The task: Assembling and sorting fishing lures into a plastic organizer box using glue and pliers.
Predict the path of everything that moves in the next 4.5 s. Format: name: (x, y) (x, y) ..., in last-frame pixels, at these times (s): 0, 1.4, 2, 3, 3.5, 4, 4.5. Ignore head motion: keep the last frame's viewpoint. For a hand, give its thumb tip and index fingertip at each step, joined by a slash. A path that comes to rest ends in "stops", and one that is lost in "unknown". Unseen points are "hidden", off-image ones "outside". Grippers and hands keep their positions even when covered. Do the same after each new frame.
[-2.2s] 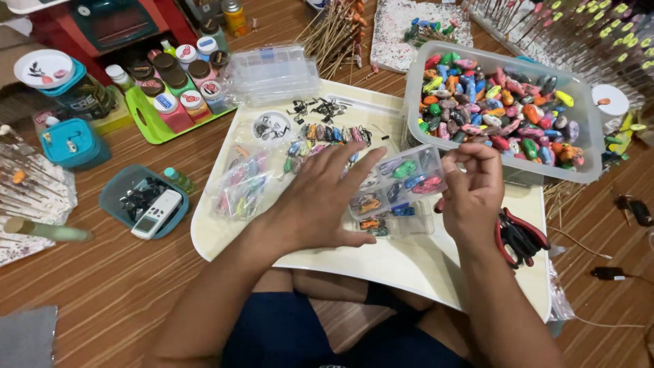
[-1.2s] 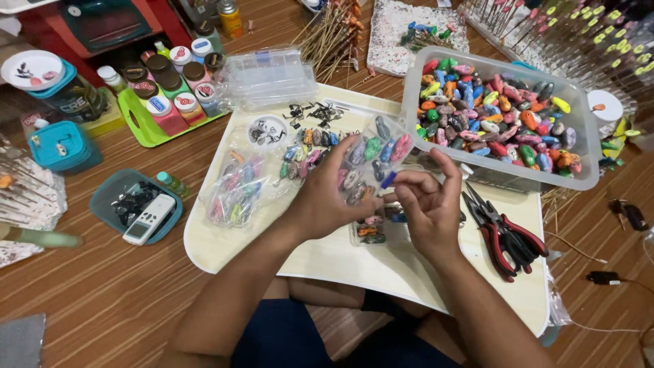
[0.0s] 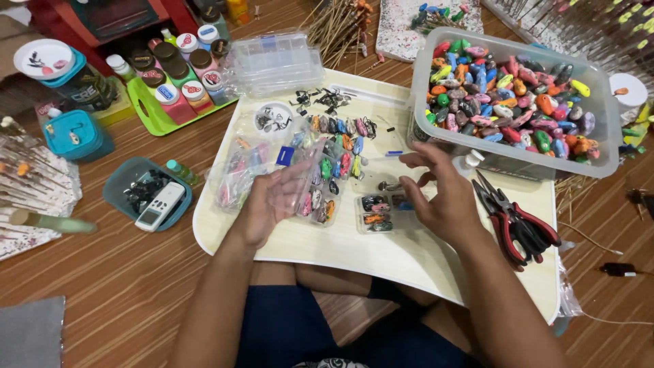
left hand: (275, 171)/(311, 163) (323, 209)/(320, 171) (327, 221)/(318, 170) (307, 207)/(309, 189) (306, 198)/(309, 189) (307, 181)/(313, 173) (306, 187)/(317, 171)
right hand: (405, 177)/(419, 142) (422, 166)/(424, 142) (417, 176)/(410, 149) (424, 173)/(417, 145) (423, 173)/(415, 147) (415, 183)/(407, 152) (408, 190)/(400, 158)

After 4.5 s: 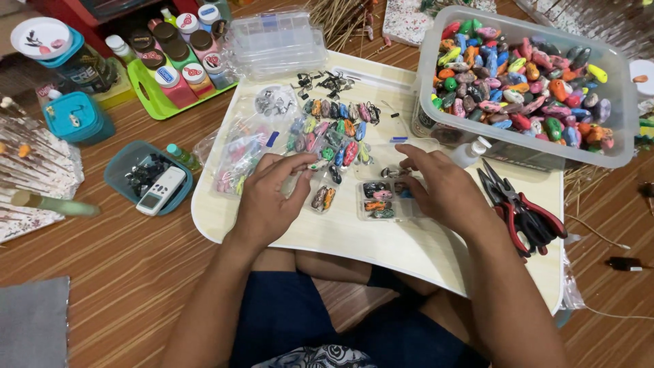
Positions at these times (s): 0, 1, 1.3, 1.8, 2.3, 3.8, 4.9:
white fishing lure: (392, 171) (398, 166) (386, 173) (399, 182) (414, 157) (424, 159) (399, 165)
white fishing lure with dark spots: (317, 167) (302, 166) (294, 171) (305, 177) (310, 179) (296, 172) (294, 175)
left hand: (305, 175)/(316, 160) (303, 174)/(300, 161) (295, 178)/(292, 165) (307, 180)/(305, 169) (315, 182)/(311, 173) (301, 180)/(292, 166) (300, 178)/(292, 166)
right hand: (410, 181)/(403, 148) (406, 171)/(403, 138) (389, 179)/(396, 135) (405, 172)/(395, 172) (410, 166)/(411, 147) (429, 163)/(440, 157) (404, 163)/(404, 155)

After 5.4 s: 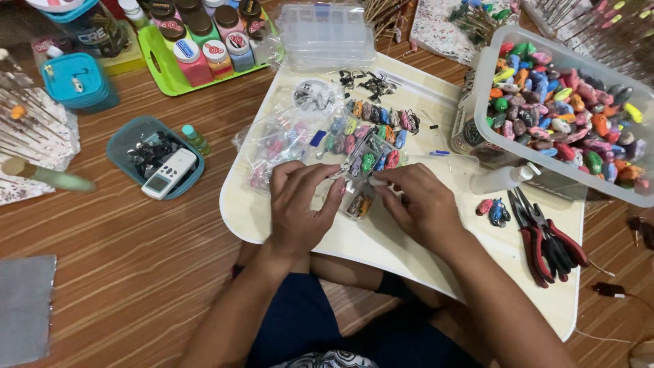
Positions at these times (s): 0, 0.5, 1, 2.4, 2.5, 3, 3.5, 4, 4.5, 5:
white fishing lure: (377, 181) (350, 184) hidden hidden hidden hidden hidden hidden hidden hidden
white fishing lure with dark spots: (338, 174) (340, 173) (348, 176) (455, 179) (455, 178) (453, 180) (451, 182) stops
left hand: (342, 178)/(338, 166) (343, 178)/(342, 165) (349, 179)/(347, 169) (442, 184)/(454, 170) (442, 183)/(454, 169) (444, 184)/(455, 172) (443, 182)/(451, 166) (420, 159)/(435, 158) (370, 126)/(388, 131) (378, 138)/(380, 158)
right hand: (381, 185)/(377, 175) (350, 195)/(351, 194) (453, 172)/(445, 166) (460, 184)/(465, 164) (461, 183)/(464, 168) (455, 191)/(460, 175) (455, 193)/(461, 177) stops

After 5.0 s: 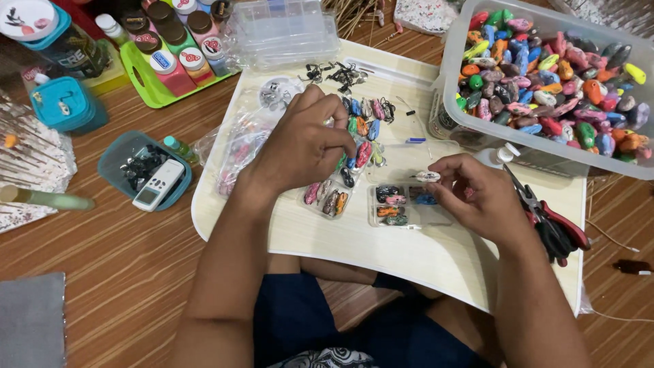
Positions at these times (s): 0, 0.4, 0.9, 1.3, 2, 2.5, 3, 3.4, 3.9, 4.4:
white fishing lure with dark spots: (427, 176) (424, 178) (423, 179) (421, 180) (424, 178) (425, 178) (426, 177) (436, 167) stops
left hand: (340, 136)/(345, 157) (329, 184)/(337, 193) (338, 235)/(334, 194) (339, 234)/(337, 192) (339, 228)/(338, 192) (333, 231)/(335, 191) (336, 221)/(334, 185) (320, 161)/(330, 151) (328, 146)/(343, 145) (321, 160)/(333, 150)
right hand: (436, 188)/(436, 171) (433, 188)/(434, 172) (429, 189)/(432, 172) (429, 189)/(430, 173) (432, 187)/(433, 170) (431, 189)/(434, 172) (434, 187)/(435, 170) (443, 177)/(445, 158) stops

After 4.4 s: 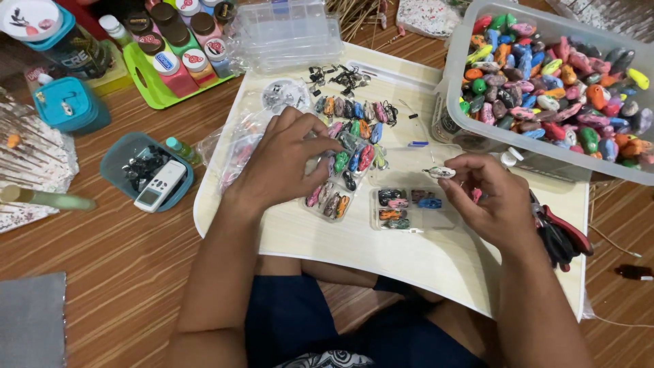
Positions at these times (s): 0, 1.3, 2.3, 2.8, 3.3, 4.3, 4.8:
pale purple fishing lure: hidden hidden (330, 178) (332, 179) (347, 149) (341, 147) (326, 130)
left hand: (324, 161)/(336, 152) (318, 178)/(325, 155) (321, 185)/(327, 173) (330, 184)/(330, 174) (340, 153)/(342, 144) (335, 150)/(334, 138) (322, 128)/(327, 119)

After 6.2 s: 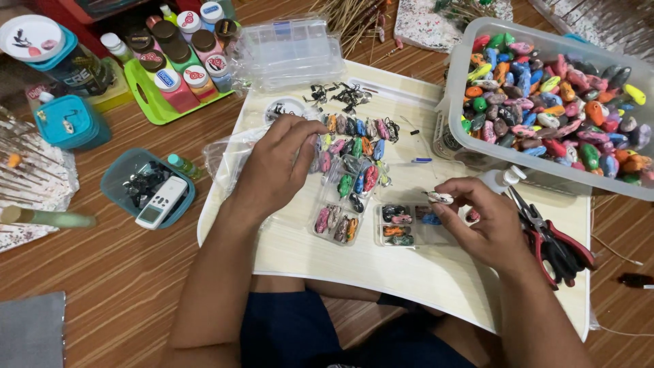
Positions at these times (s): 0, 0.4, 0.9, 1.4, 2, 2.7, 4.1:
clear organizer box with blue latch: (346, 200) (346, 200) (346, 200) (346, 200) (338, 216) (332, 236) (332, 236)
white fishing lure with dark spots: (440, 197) (440, 199) (439, 183) (415, 151) (383, 183) (411, 173) (399, 178)
pale purple fishing lure: (320, 141) (319, 140) (327, 152) (331, 157) (332, 168) (333, 173) (333, 176)
clear plastic bag: (230, 156) (230, 156) (230, 156) (230, 156) (230, 156) (230, 156) (286, 139)
left hand: (311, 138)/(325, 131) (307, 136)/(322, 128) (319, 155)/(333, 138) (319, 156)/(332, 141) (323, 165)/(338, 144) (324, 169)/(338, 151) (301, 151)/(290, 122)
right hand: (439, 206)/(442, 188) (437, 208)/(449, 194) (430, 189)/(430, 173) (406, 155)/(409, 148) (377, 189)/(381, 178) (408, 179)/(409, 170) (410, 171)/(411, 163)

